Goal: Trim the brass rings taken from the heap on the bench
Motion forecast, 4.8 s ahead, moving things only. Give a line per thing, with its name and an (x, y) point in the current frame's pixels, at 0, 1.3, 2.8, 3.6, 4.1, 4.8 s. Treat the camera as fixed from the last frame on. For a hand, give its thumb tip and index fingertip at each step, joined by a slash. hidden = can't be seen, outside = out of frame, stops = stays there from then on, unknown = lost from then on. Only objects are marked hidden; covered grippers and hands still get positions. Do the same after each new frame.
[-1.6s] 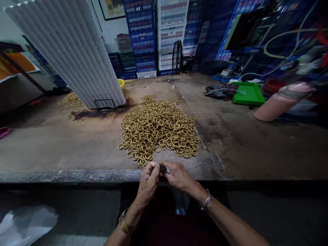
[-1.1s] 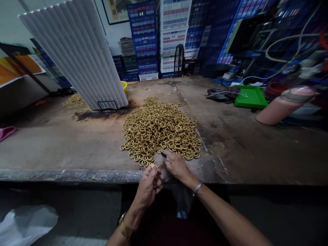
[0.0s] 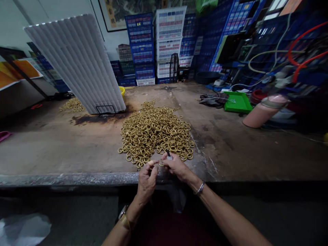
small trimming knife: (169, 154) (166, 166) (163, 149) (165, 154) (164, 164) (159, 150)
brass ring: hidden hidden (158, 149) (159, 160) (159, 163) hidden
left hand: (158, 167)/(158, 162) (157, 162)/(156, 167) (153, 156)/(154, 156) (157, 159)/(158, 166) (157, 160)/(158, 167) (153, 163)/(154, 166)
right hand: (162, 162)/(163, 160) (163, 166)/(162, 170) (159, 149)/(157, 149) (158, 157)/(160, 159) (164, 165)/(162, 168) (162, 153)/(161, 148)

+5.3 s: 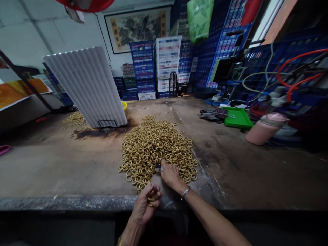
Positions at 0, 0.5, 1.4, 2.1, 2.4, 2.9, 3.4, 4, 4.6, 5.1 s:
small trimming knife: (159, 167) (170, 172) (173, 175) (168, 180) (171, 165) (166, 163) (169, 166) (174, 172) (171, 176) (171, 178)
brass ring: hidden (161, 180) (161, 184) (161, 187) (154, 198) hidden hidden hidden hidden hidden
left hand: (153, 184)/(154, 187) (158, 180)/(159, 180) (159, 182)/(158, 189) (159, 185)/(157, 192) (155, 183)/(156, 187) (157, 184)/(158, 186) (165, 184)/(163, 178) (164, 185)/(166, 182) (165, 183)/(164, 189) (164, 182)/(163, 188)
right hand: (164, 170)/(162, 164) (161, 176)/(164, 178) (165, 179)/(165, 183) (171, 185)/(167, 184) (173, 168)/(172, 162) (172, 168)/(170, 166) (169, 168)/(169, 169) (168, 181)/(169, 183) (166, 179)/(166, 181) (163, 179)/(165, 184)

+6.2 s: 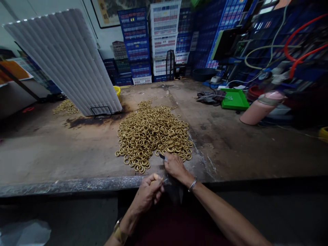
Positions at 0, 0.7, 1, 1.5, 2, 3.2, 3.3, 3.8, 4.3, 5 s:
small trimming knife: (163, 157) (157, 153) (166, 159) (166, 165) (164, 169) (167, 154) (167, 157) (165, 159) (161, 168) (154, 144)
brass ring: hidden hidden (159, 162) (159, 169) (157, 170) (152, 174) hidden hidden hidden hidden
brass ring: hidden hidden hidden hidden hidden (161, 156) (159, 160) (158, 165) (157, 167) (149, 182)
left hand: (161, 179)/(161, 184) (167, 199)/(162, 205) (167, 192)/(164, 202) (156, 167)/(157, 175) (157, 168)/(157, 173) (154, 162)/(155, 162) (154, 162)/(155, 160) (157, 164)/(158, 172) (157, 164)/(157, 171) (150, 167)/(153, 170)
right hand: (166, 161)/(163, 159) (161, 157)/(159, 152) (162, 160)/(162, 160) (159, 167)/(161, 168) (163, 170)/(161, 172) (164, 155)/(162, 155) (162, 158)/(161, 160) (158, 162)/(160, 167) (163, 170)/(160, 172) (155, 146)/(157, 145)

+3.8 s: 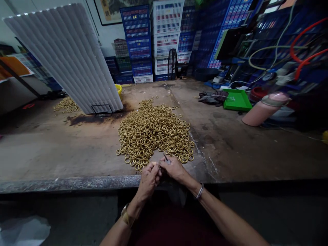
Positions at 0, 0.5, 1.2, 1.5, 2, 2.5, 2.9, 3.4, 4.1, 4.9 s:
small trimming knife: (167, 159) (162, 168) (155, 143) (158, 145) (169, 159) (170, 157) (166, 162) (167, 158) (162, 163) (163, 145)
brass ring: (159, 165) (158, 167) (150, 181) (149, 179) hidden hidden hidden hidden hidden hidden
brass ring: hidden hidden hidden hidden (159, 161) (162, 168) (160, 166) (158, 167) (157, 169) (148, 174)
left hand: (158, 163)/(159, 172) (158, 164)/(159, 170) (151, 167)/(154, 170) (151, 164)/(153, 169) (155, 160)/(156, 160) (159, 170)/(162, 166) (159, 167)/(160, 172) (157, 167)/(158, 173) (154, 167)/(154, 174) (150, 161)/(151, 162)
right hand: (159, 162)/(161, 167) (164, 170)/(161, 171) (156, 145)/(158, 144) (159, 147)/(159, 147) (164, 162)/(165, 164) (166, 169)/(167, 169) (160, 164)/(162, 167) (160, 163)/(161, 167) (164, 166)/(161, 166) (157, 144)/(158, 147)

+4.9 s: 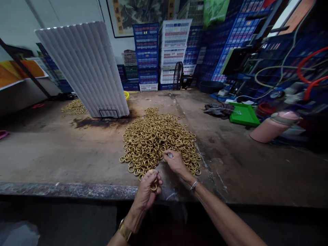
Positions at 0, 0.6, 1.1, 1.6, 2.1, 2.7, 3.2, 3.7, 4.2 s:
small trimming knife: (170, 155) (175, 168) (171, 177) (173, 171) (174, 170) (168, 179) (167, 158) (170, 160) (173, 166)
brass ring: (164, 156) (165, 172) (163, 175) (163, 174) (164, 177) (164, 179) (156, 191) (156, 186) hidden
left hand: (156, 173)/(157, 173) (163, 173)/(162, 173) (161, 174)/(161, 177) (164, 176)/(165, 177) (164, 176)/(166, 181) (164, 177)/(163, 184) (157, 176)/(158, 180) (159, 173)/(159, 176) unknown
right hand: (163, 154)/(164, 157) (165, 170)/(165, 174) (165, 175)/(163, 176) (165, 172)/(164, 176) (166, 172)/(165, 176) (169, 183)/(166, 187) (172, 161)/(171, 159) (170, 162)/(170, 163) (165, 170)/(168, 173)

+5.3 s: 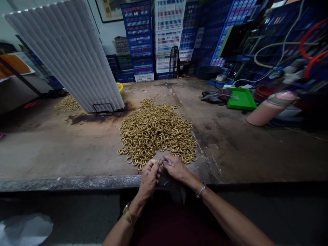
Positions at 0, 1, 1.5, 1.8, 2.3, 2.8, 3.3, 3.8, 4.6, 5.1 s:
small trimming knife: (168, 161) (162, 149) (173, 151) (174, 156) (172, 156) (170, 160) (167, 172) (174, 160) (175, 156) (175, 165)
brass ring: (160, 163) (152, 173) hidden hidden hidden hidden hidden hidden hidden hidden
brass ring: hidden hidden (163, 159) (165, 165) (163, 164) (162, 168) (163, 170) (165, 176) hidden hidden
brass ring: hidden hidden hidden hidden hidden hidden hidden hidden (167, 158) (167, 172)
left hand: (158, 162)/(159, 167) (152, 164)/(155, 165) (156, 163)/(157, 160) (161, 168)/(165, 164) (161, 166)/(164, 168) (162, 167)/(163, 173) (161, 168)/(161, 174) (163, 177)/(163, 182) (159, 169)/(160, 170) (167, 172)/(168, 176)
right hand: (164, 162)/(164, 166) (166, 150)/(165, 149) (164, 156)/(167, 159) (166, 163)/(168, 165) (165, 160)/(166, 165) (163, 164)/(166, 168) (167, 174)/(165, 177) (177, 164)/(174, 161) (170, 157)/(170, 157) (167, 168)/(170, 170)

